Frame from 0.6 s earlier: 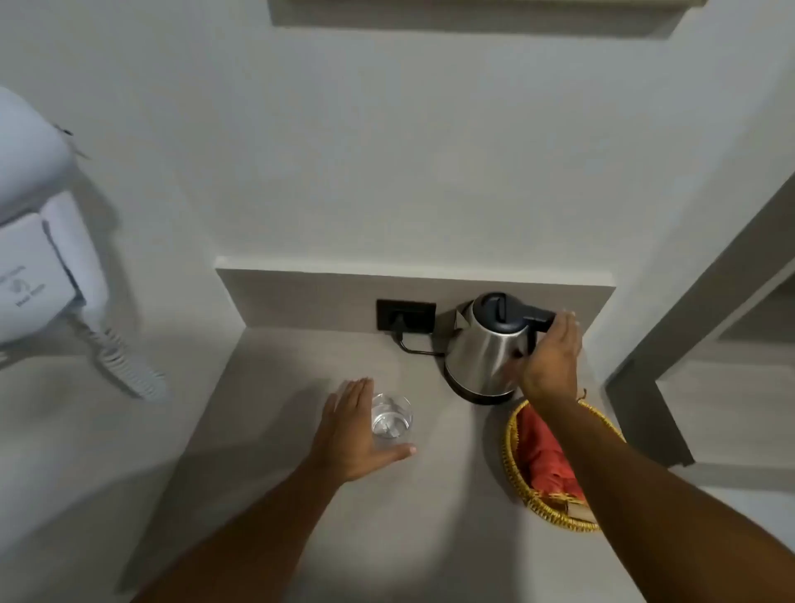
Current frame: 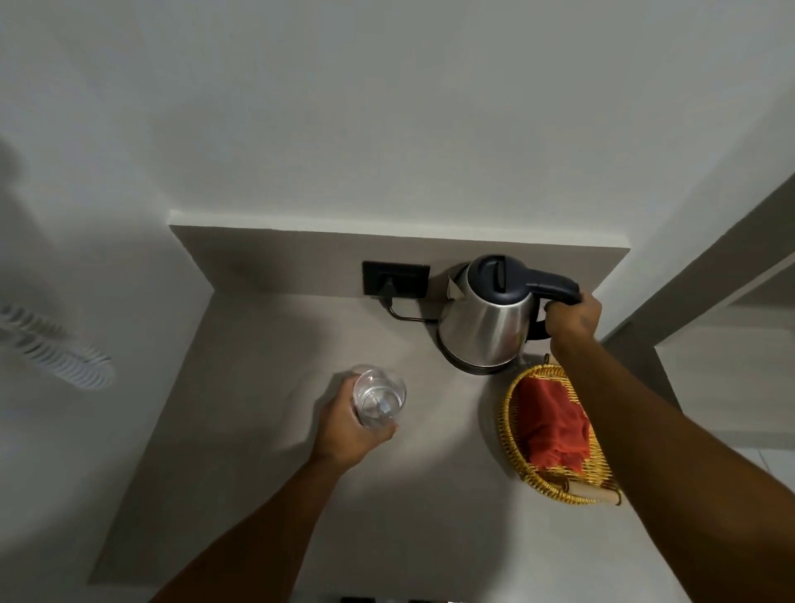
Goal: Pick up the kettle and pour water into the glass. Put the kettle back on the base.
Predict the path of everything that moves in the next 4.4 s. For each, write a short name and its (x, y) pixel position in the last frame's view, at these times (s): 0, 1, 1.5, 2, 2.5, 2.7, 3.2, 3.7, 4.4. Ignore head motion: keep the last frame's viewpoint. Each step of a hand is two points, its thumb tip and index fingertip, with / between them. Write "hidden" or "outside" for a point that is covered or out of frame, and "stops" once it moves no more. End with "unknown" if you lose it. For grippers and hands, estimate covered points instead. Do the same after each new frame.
stainless steel electric kettle: (489, 313) (420, 323) (416, 317) (415, 316) (421, 326) (430, 334) (485, 317) (493, 314) (491, 313)
right hand: (551, 311)/(556, 289) (402, 308)/(404, 304) (396, 302)/(396, 297) (395, 299)/(394, 294) (407, 306)/(408, 298) (444, 292)/(442, 287) (544, 302)/(543, 286) (558, 310)/(557, 291) (535, 376)/(562, 352)

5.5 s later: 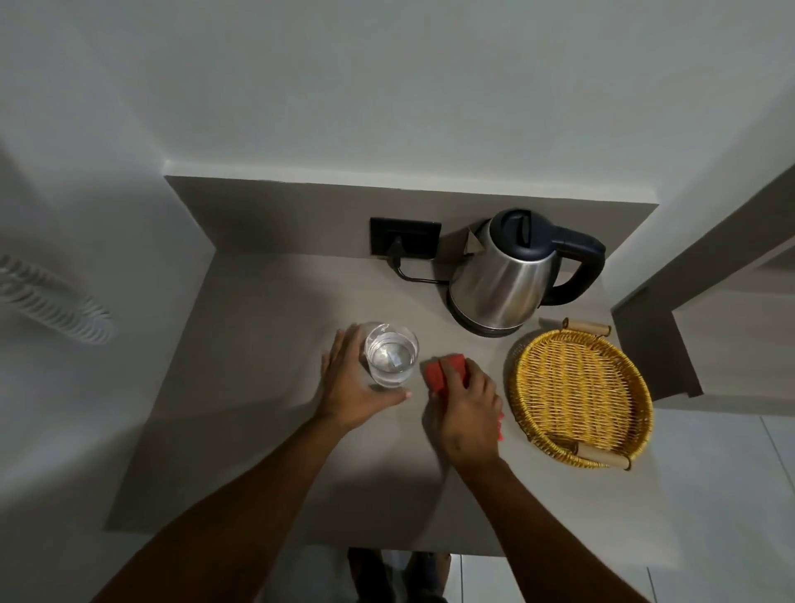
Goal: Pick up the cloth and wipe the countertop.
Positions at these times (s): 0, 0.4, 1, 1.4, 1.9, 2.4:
clear drinking glass: (390, 354) (379, 347) (333, 316) (333, 316) (388, 355) (396, 358)
red cloth: (455, 385) (429, 442) (440, 439) (385, 355) (460, 372) (509, 344)
left hand: (412, 395)/(379, 331) (404, 373)/(377, 327) (362, 344)/(334, 300) (360, 344)/(338, 302) (409, 387)/(386, 335) (417, 392)/(395, 334)
right hand: (431, 390)/(447, 358) (398, 467)/(406, 422) (410, 456)/(415, 417) (354, 369)/(358, 340) (433, 379)/(444, 351) (495, 358)/(511, 326)

